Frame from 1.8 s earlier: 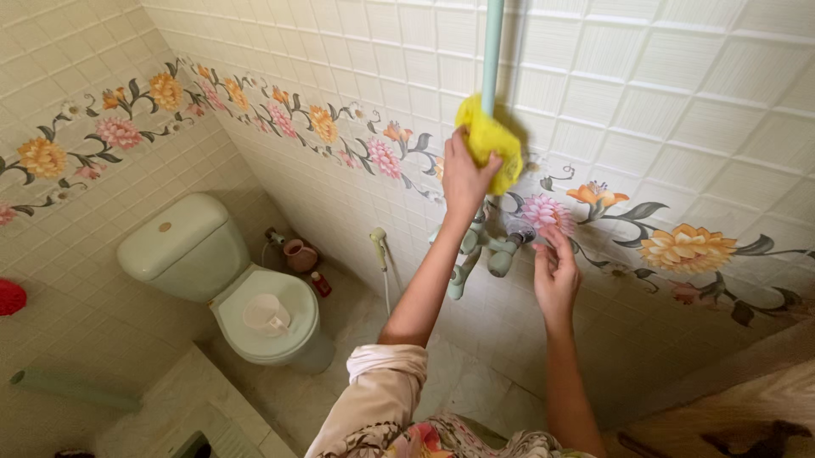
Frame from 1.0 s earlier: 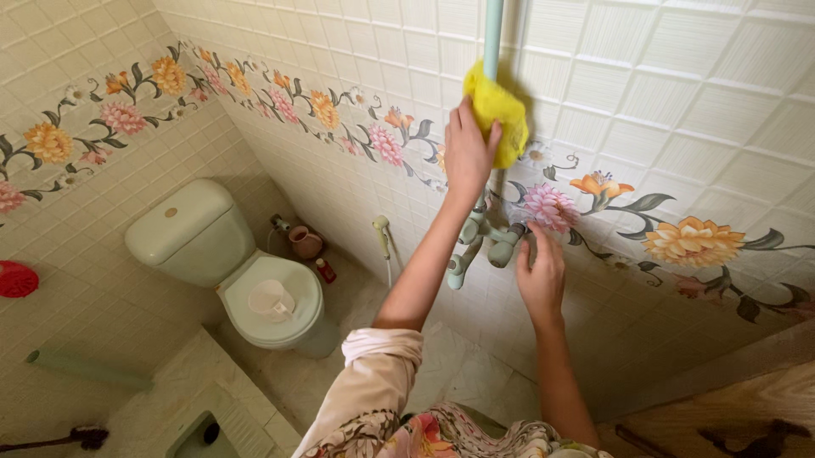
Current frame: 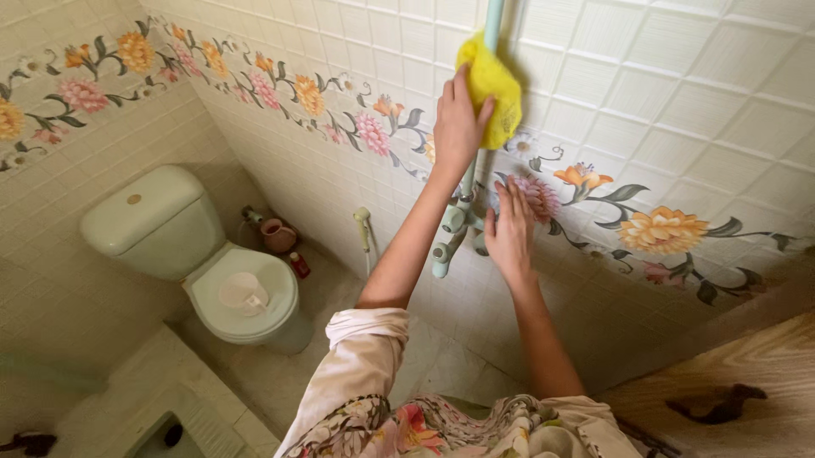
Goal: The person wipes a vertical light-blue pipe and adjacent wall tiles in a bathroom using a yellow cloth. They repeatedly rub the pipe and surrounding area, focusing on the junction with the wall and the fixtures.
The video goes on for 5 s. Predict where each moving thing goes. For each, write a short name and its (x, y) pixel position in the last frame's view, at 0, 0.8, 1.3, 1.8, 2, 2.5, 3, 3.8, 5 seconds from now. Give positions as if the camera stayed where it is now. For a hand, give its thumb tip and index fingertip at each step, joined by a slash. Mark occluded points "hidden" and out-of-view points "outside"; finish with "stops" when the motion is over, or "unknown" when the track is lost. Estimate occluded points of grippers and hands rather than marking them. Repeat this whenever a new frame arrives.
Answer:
yellow cloth: (492, 87) (482, 127) (480, 140) (476, 154) (470, 156) (470, 162) (470, 165) (479, 119) (476, 124)
left hand: (491, 100)/(461, 64) (484, 144)/(460, 107) (482, 147)/(453, 118) (477, 162)/(448, 131) (472, 166)/(444, 137) (470, 173)/(445, 141) (470, 175)/(446, 145) (480, 132)/(458, 111) (478, 147)/(463, 114)
right hand: (493, 211)/(501, 186) (491, 217)/(500, 179) (505, 235)/(504, 194) (511, 235)/(502, 193) (524, 214)/(506, 174) (507, 229)/(497, 220) (501, 231)/(494, 223) (508, 217)/(495, 218) (509, 217)/(497, 217)

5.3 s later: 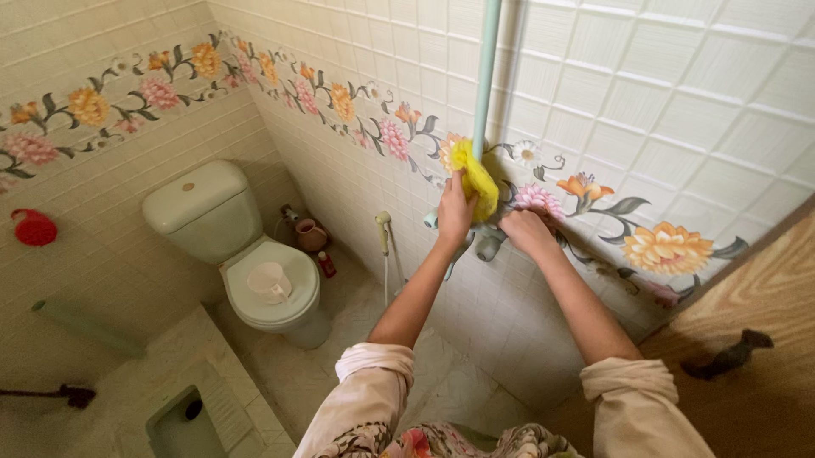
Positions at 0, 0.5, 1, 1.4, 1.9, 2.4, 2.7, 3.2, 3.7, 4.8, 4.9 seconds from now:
yellow cloth: (475, 179) (471, 184) (462, 164) (463, 165) (467, 175) (463, 179) (468, 119) (470, 87) (472, 102) (463, 158) (463, 166)
left hand: (475, 195)/(463, 168) (474, 207)/(468, 178) (473, 190)/(461, 157) (435, 211)/(428, 186) (450, 239)/(438, 205) (437, 241)/(439, 210) stops
right hand: (515, 229)/(506, 230) (508, 172)/(510, 146) (472, 192)/(469, 174) (454, 178)/(471, 150) (472, 187)/(465, 159) (477, 197)/(457, 163) (477, 135)/(463, 104) (477, 99)/(472, 76) (489, 113)/(482, 87) (481, 169)/(469, 144) (481, 179)/(468, 153)

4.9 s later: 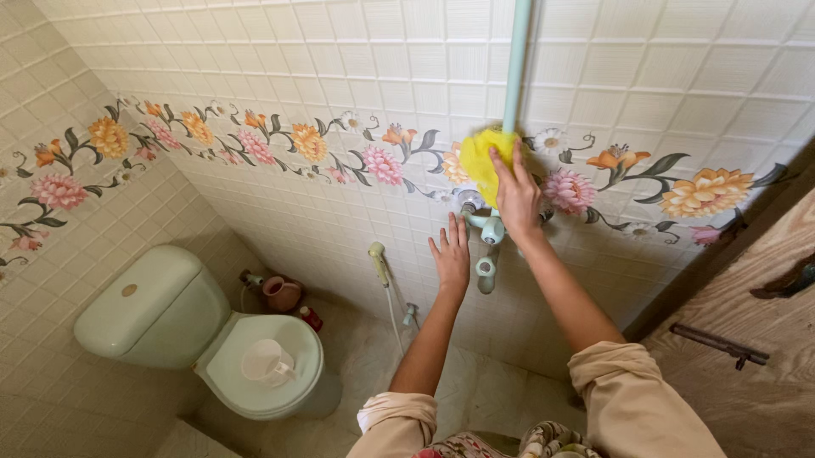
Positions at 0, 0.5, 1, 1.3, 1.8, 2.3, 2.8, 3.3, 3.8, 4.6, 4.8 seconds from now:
yellow cloth: (488, 163) (491, 128) (488, 139) (487, 178) (522, 122) (503, 158) (496, 145) (501, 138) (495, 179) (503, 130) (503, 59)
right hand: (509, 170)/(492, 148) (510, 130)/(499, 113) (505, 146)/(496, 127) (502, 186)/(492, 170) (517, 143)/(493, 129) (490, 181)/(490, 161) (497, 159)/(500, 140) (504, 155)/(498, 139) (500, 189)/(493, 174) (508, 151)/(488, 129) (506, 80)/(499, 56)

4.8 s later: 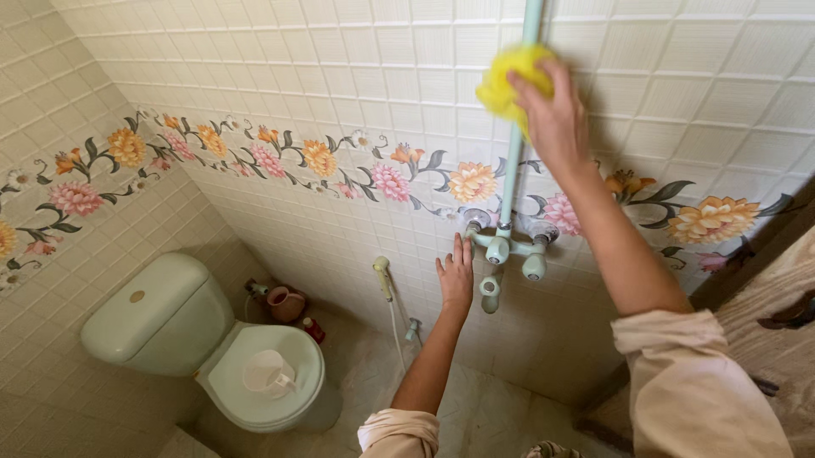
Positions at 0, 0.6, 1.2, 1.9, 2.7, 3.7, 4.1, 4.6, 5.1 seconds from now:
yellow cloth: (516, 85) (521, 67) (514, 49) (514, 99) (514, 86) (513, 177) (521, 129) (515, 188) (515, 182)
right hand: (518, 105)/(512, 82) (524, 76)/(533, 49) (520, 60)/(521, 34) (524, 113)/(509, 83) (517, 91)/(522, 60) (514, 178)/(531, 151) (517, 128)/(544, 91) (512, 189)/(525, 153) (512, 191)/(526, 148)

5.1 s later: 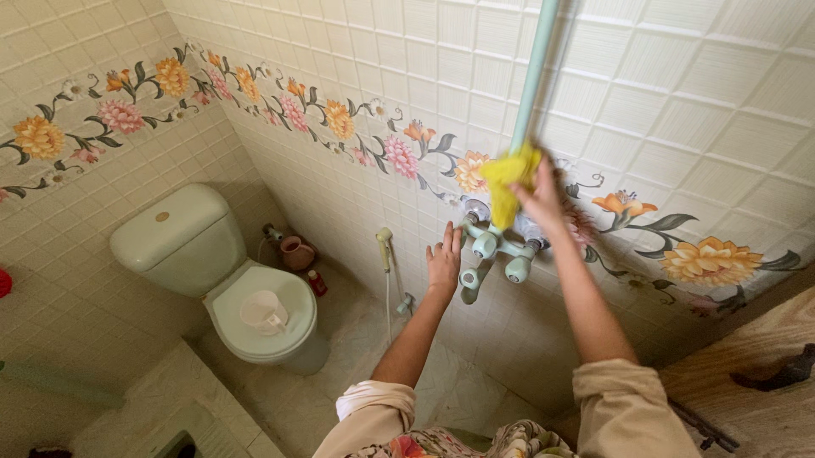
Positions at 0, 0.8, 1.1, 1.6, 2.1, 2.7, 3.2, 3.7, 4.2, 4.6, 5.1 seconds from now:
yellow cloth: (509, 179) (526, 81) (507, 171) (519, 113) (515, 196) (508, 213) (508, 184) (512, 114) (505, 166) (522, 115) (527, 87)
right hand: (504, 188)/(528, 148) (523, 79)/(562, 49) (501, 171)/(535, 152) (511, 126)/(515, 92) (504, 197)/(489, 179) (508, 223)/(487, 206) (501, 188)/(492, 176) (520, 116)/(512, 100) (510, 168)/(531, 144) (527, 112)/(564, 79) (530, 86)/(571, 48)

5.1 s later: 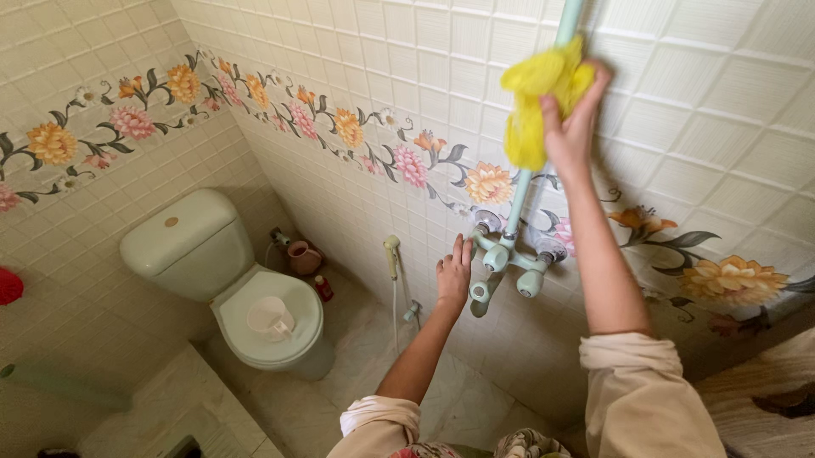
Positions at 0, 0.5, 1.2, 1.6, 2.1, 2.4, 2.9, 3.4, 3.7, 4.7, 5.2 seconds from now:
yellow cloth: (542, 98) (518, 185) (512, 212) (540, 91) (515, 203) (515, 219) (522, 152) (517, 197) (528, 116) (523, 158) (514, 212)
right hand: (545, 98)/(590, 59) (523, 188)/(553, 159) (516, 211)/(544, 189) (545, 88)/(581, 53) (518, 201)/(544, 180) (521, 216)/(548, 192) (526, 161)/(508, 137) (529, 206)/(497, 185) (541, 130)/(519, 104) (526, 158)/(555, 133) (515, 209)/(541, 178)

